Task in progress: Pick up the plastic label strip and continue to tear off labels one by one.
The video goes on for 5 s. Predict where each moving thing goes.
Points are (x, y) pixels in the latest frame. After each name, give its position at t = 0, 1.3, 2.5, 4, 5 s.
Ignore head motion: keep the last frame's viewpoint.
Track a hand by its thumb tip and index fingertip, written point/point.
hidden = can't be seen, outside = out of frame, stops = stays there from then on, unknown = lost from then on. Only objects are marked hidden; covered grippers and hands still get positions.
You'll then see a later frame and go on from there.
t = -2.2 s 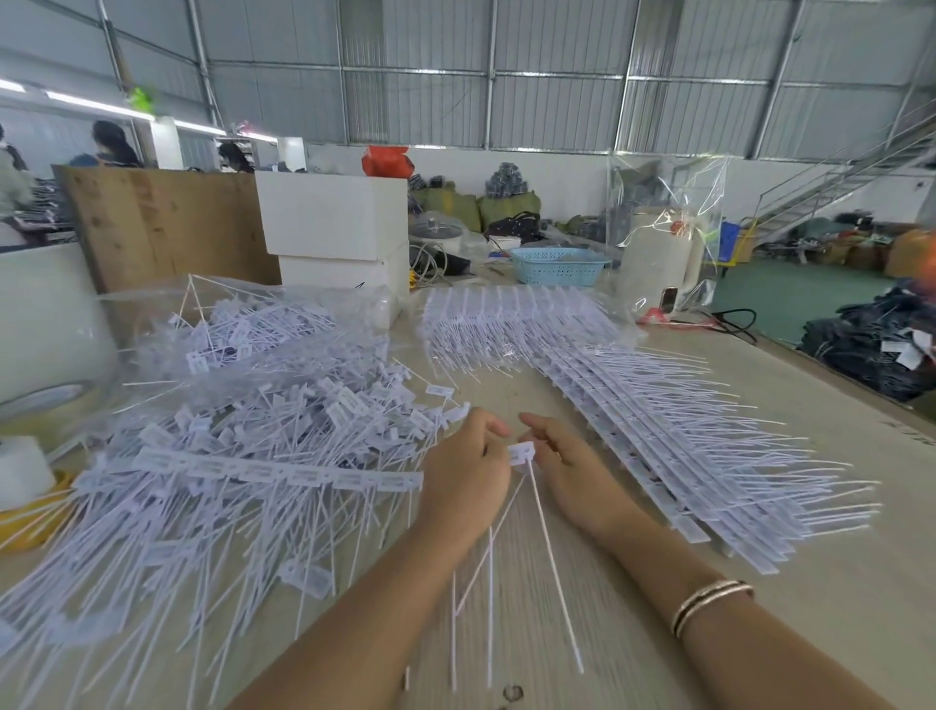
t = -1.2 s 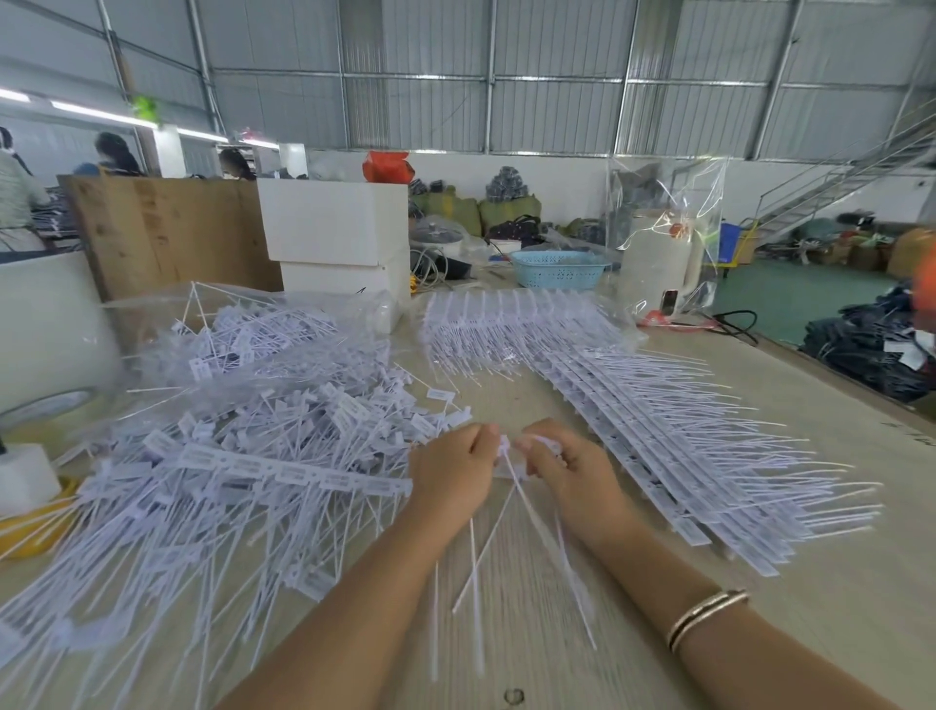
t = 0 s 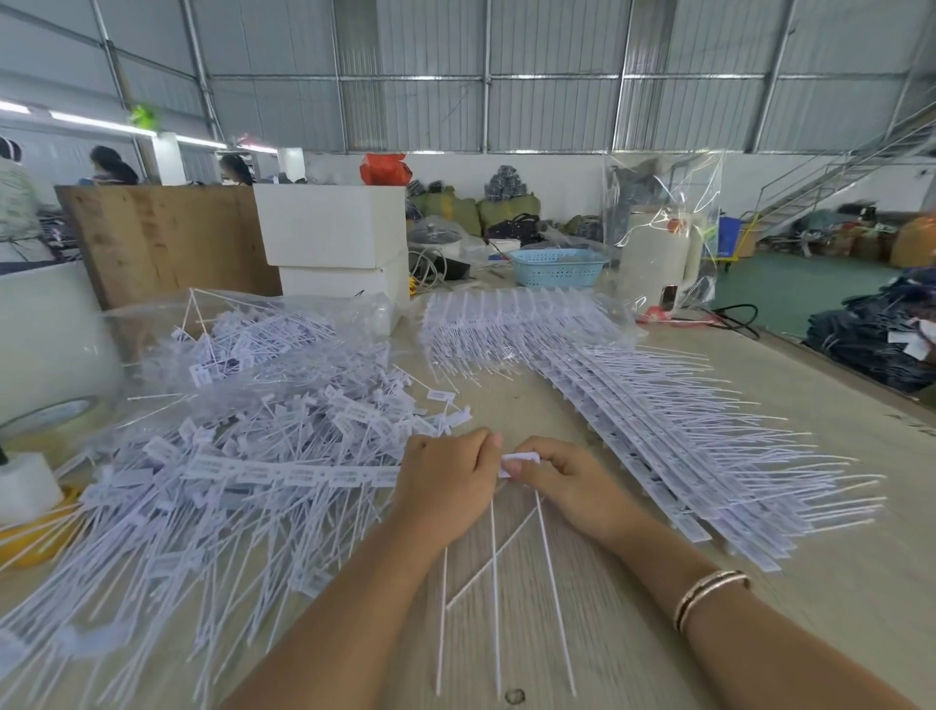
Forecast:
white plastic label strip: (358, 476) (353, 481) (394, 477) (386, 479) (403, 469)
stack of white label strips: (682, 445) (682, 445) (682, 445) (722, 431) (726, 430)
left hand: (490, 429)/(485, 468) (486, 433)/(482, 459) (498, 439)/(513, 443) (487, 441)/(506, 432) (502, 429)/(488, 464)
right hand: (503, 460)/(500, 478) (512, 446)/(502, 429) (500, 466)/(491, 472) (606, 410)/(593, 416) (508, 449)/(514, 484)

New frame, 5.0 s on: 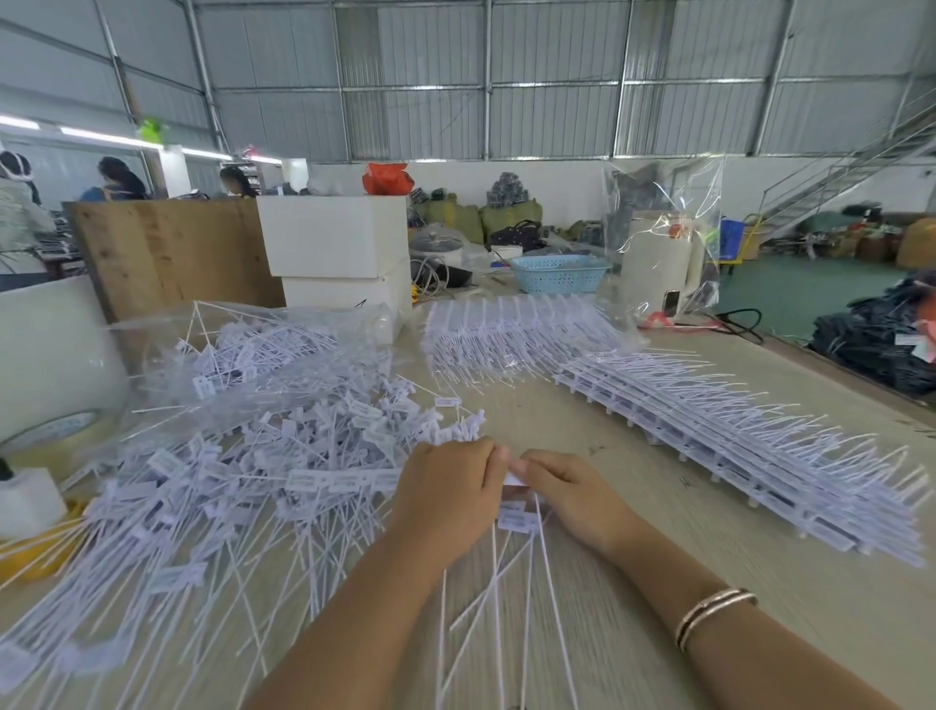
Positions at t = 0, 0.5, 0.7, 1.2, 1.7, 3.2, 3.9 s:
white plastic label strip: (402, 480) (469, 453) (470, 450) (407, 490) (394, 497) (417, 484) (451, 466)
white plastic label tag: hidden hidden hidden (548, 460) (565, 427) hidden hidden
left hand: (501, 439)/(487, 475) (444, 426)/(439, 448) (481, 421)/(486, 458) (508, 437)/(490, 483) (473, 412)/(470, 464) (474, 417)/(466, 463) (485, 434)/(493, 448)
right hand: (508, 459)/(514, 495) (560, 428)/(558, 445) (556, 429)/(550, 448) (513, 455)/(518, 476) (569, 411)/(552, 434) (566, 413)/(558, 440) (529, 438)/(524, 461)

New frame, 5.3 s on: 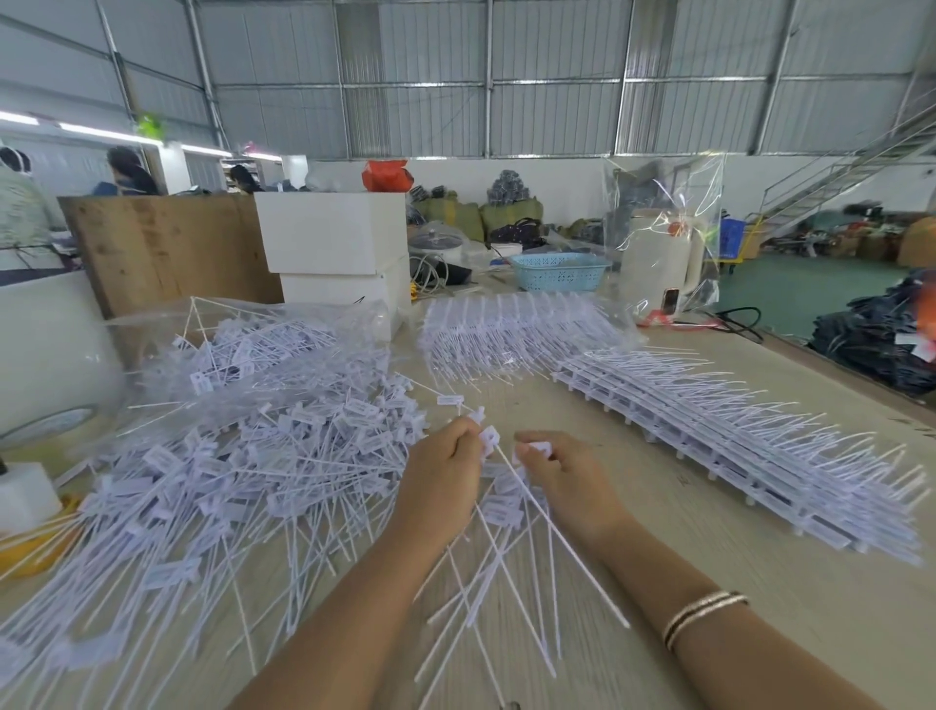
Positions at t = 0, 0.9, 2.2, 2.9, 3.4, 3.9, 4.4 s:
white plastic label strip: (453, 468) (480, 465) (473, 458) (496, 466) (500, 445) (481, 450) (465, 422)
white plastic label tag: hidden hidden hidden hidden (526, 451) (529, 452) (555, 427)
left hand: (472, 433)/(472, 463) (498, 432)/(477, 467) (488, 421)/(498, 462) (506, 449)/(509, 424) (495, 428)/(498, 464) (482, 429)/(492, 460) (488, 408)/(478, 439)
right hand: (517, 447)/(506, 442) (510, 453)/(513, 474) (551, 416)/(540, 433) (503, 441)/(495, 461) (504, 448)/(508, 477) (496, 440)/(499, 469) (532, 418)/(549, 453)

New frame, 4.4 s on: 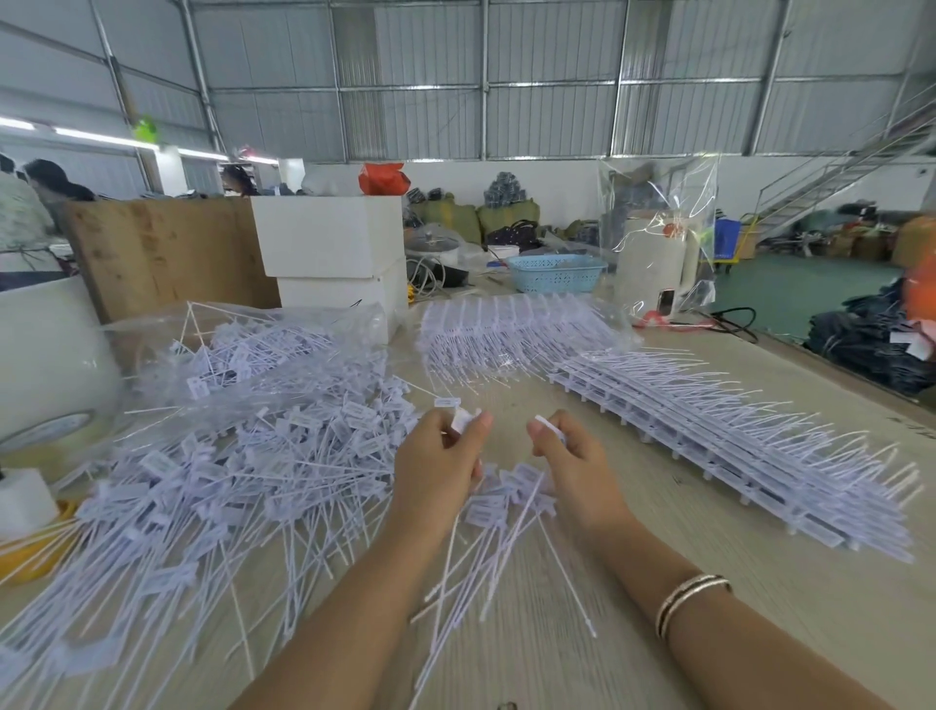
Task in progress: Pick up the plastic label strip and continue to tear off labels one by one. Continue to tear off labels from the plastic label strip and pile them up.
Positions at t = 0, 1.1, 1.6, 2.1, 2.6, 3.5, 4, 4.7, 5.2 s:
bunch of white plastic labels: (497, 509) (511, 508) (501, 494) (510, 411) (341, 471) hidden hidden hidden hidden
left hand: (484, 411)/(474, 442) (539, 482)/(464, 474) (518, 510)/(477, 501) (512, 421)/(497, 411) (387, 448)/(318, 424) (543, 465)/(559, 452) (581, 473)/(596, 472) (620, 434)/(618, 436) (491, 392)/(500, 419)
right hand: (527, 420)/(545, 455) (540, 460)/(545, 469) (543, 449)/(534, 461) (626, 419)/(603, 431) (587, 433)/(567, 450) (605, 427)/(587, 427) (631, 463)/(641, 440) (612, 436)/(602, 432) (618, 419)/(613, 433)

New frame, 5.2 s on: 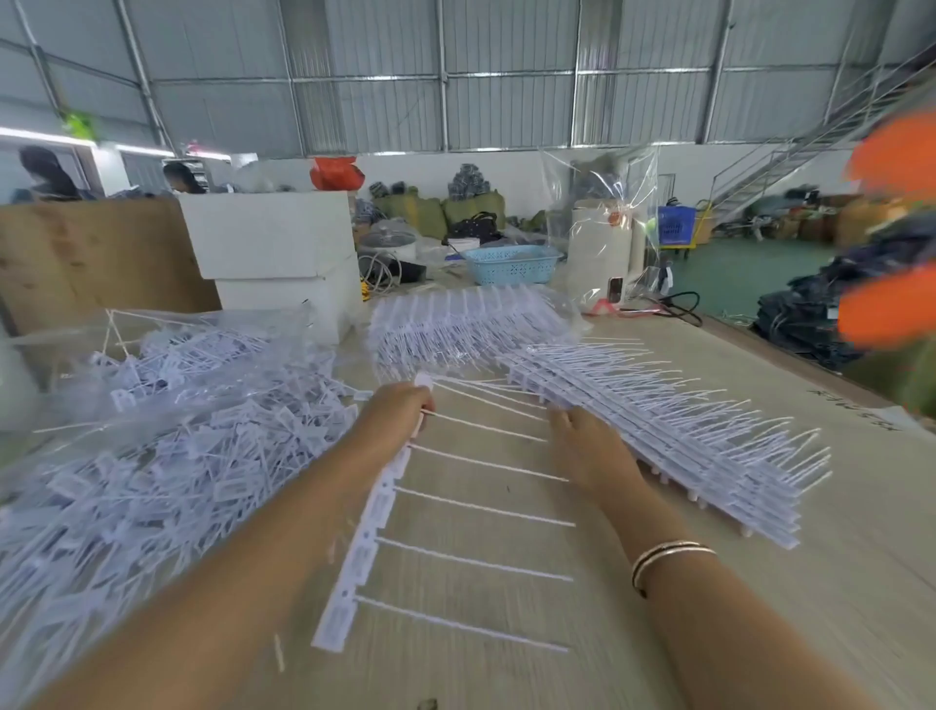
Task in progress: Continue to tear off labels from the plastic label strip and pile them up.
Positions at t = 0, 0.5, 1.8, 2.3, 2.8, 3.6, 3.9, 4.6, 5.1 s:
white plastic label strip: (383, 498) (369, 404) (293, 494) (254, 485) (277, 487) (292, 485) (271, 486) (298, 483) (300, 488)
white plastic label tag: hidden hidden (472, 476) (490, 425) (468, 432) (431, 442) stops
white plastic label tag: hidden hidden hidden hidden hidden (456, 454) (484, 430) (463, 547) (463, 547)
left hand: (426, 390)/(433, 416) (388, 382)/(335, 437) (447, 460)/(441, 469) (402, 424)/(400, 430) (429, 452)/(427, 418) (420, 435)/(425, 473) (389, 421)/(398, 467) (401, 437)/(413, 465) (414, 439)/(404, 489)
right hand: (554, 409)/(552, 423) (528, 399)/(496, 418) (442, 483)/(449, 501) (481, 419)/(481, 443) (464, 431)/(445, 429) (434, 458)/(427, 471) (467, 420)/(463, 440) (438, 463)/(432, 481) (428, 463)/(420, 474)

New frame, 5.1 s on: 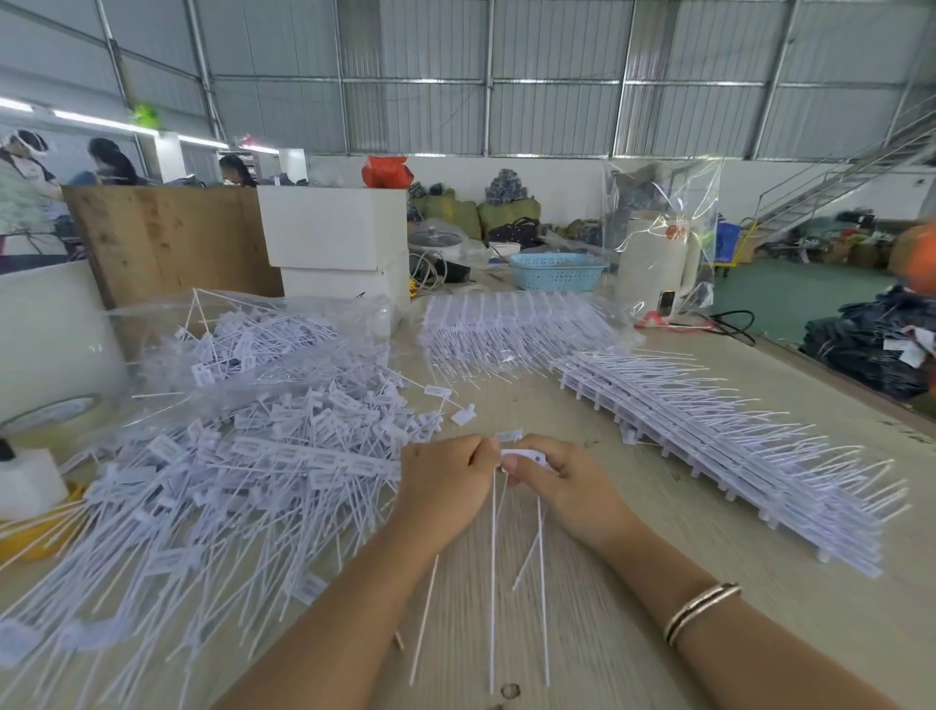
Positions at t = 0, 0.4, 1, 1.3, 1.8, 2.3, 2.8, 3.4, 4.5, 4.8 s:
white plastic label strip: (383, 468) (378, 475) (393, 472) (402, 462) (401, 469) (399, 478) (396, 470) (407, 459) (412, 472) (397, 484)
white plastic label tag: (526, 458) (557, 423) hidden hidden hidden hidden hidden hidden hidden hidden
left hand: (491, 432)/(482, 478) (473, 412)/(481, 462) (494, 449)/(510, 420) (491, 431)/(503, 421) (497, 434)/(484, 478) (493, 422)/(501, 467) (502, 433)/(510, 451) (499, 433)/(497, 443) (498, 443)/(493, 481) (488, 428)/(480, 473)
right hand: (503, 456)/(494, 466) (541, 418)/(526, 435) (515, 429)/(507, 465) (521, 438)/(516, 466) (507, 455)/(501, 473) (514, 442)/(505, 464) (515, 445)/(527, 463) (522, 438)/(519, 462) (503, 467)/(497, 484) (507, 452)/(518, 478)

